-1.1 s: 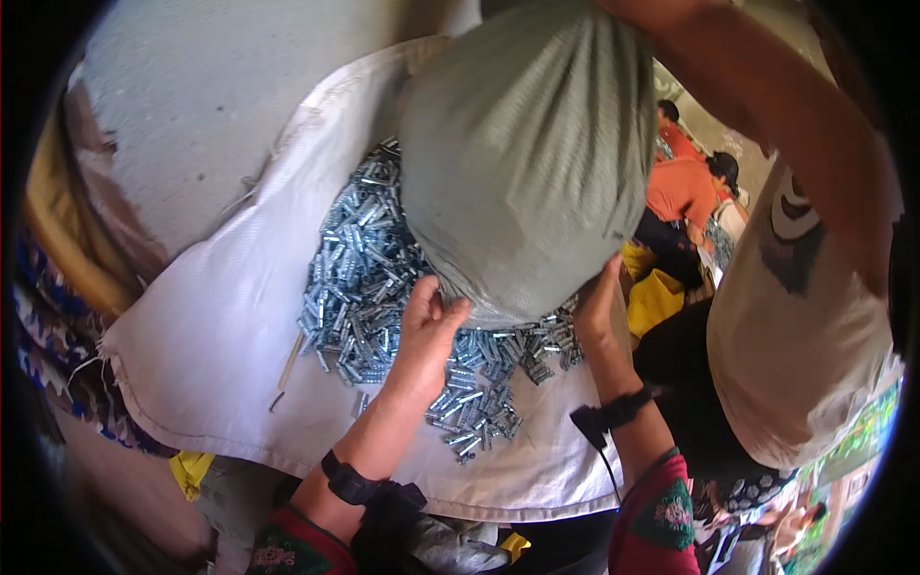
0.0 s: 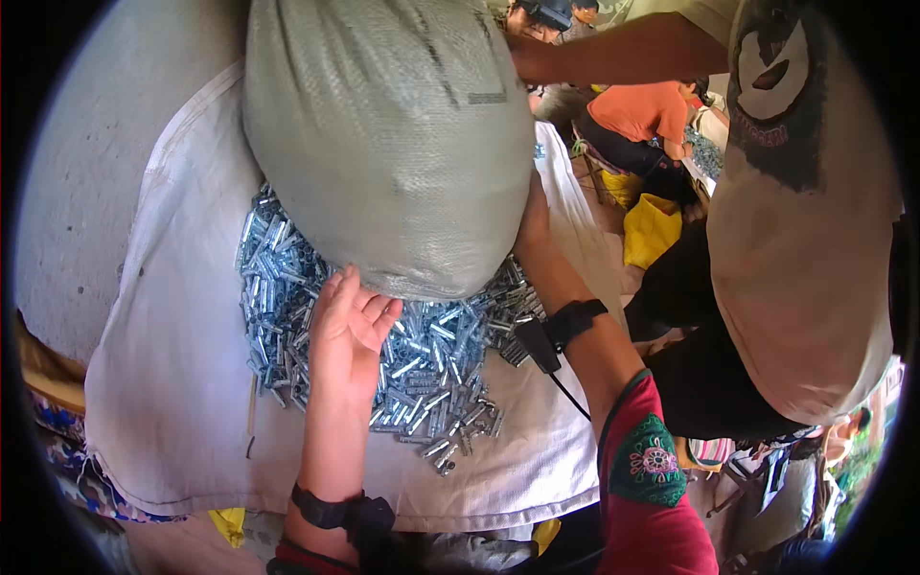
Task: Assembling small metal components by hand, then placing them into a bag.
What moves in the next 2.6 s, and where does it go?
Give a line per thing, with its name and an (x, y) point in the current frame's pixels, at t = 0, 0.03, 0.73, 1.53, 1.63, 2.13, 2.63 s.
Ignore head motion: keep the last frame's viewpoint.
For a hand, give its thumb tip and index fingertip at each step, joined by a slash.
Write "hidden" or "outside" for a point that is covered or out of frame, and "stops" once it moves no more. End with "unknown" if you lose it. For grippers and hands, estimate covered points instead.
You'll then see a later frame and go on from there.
large gray-green woven sack: (391, 141) (385, 138) (389, 121) (398, 144) (390, 120) (391, 88) (390, 111)
left hand: (350, 269)/(359, 265) (347, 269)/(355, 265) (368, 219)/(374, 234) (386, 224)/(382, 221) (393, 211)/(390, 210) (413, 177)/(409, 189) (372, 253)/(374, 240)
right hand: (537, 156)/(498, 147) (532, 152)/(494, 144) (505, 124)/(480, 118) (475, 150)/(509, 120) (477, 136)/(505, 109) (482, 117)/(500, 96) (505, 164)/(516, 162)

